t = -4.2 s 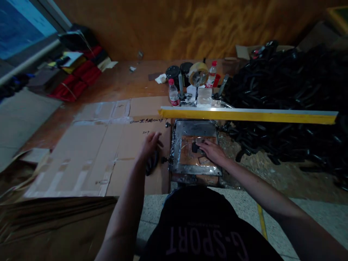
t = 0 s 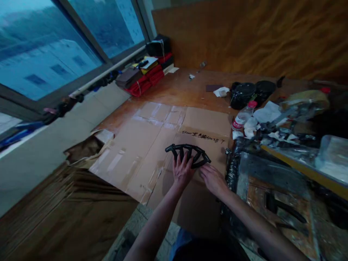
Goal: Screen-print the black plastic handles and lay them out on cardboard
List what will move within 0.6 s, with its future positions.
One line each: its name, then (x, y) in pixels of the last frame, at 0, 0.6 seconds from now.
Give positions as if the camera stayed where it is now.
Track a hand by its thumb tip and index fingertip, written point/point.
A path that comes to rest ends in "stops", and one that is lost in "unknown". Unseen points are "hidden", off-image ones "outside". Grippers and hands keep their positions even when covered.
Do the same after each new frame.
black plastic handle: (172, 151) (175, 110)
black plastic handle: (180, 152) (179, 110)
black plastic handle: (188, 152) (184, 109)
black plastic handle: (197, 154) (188, 109)
black plastic handle: (203, 160) (193, 113)
left hand: (195, 166)/(193, 157) (191, 120)/(188, 116)
right hand: (202, 174)/(198, 170) (193, 156)/(192, 147)

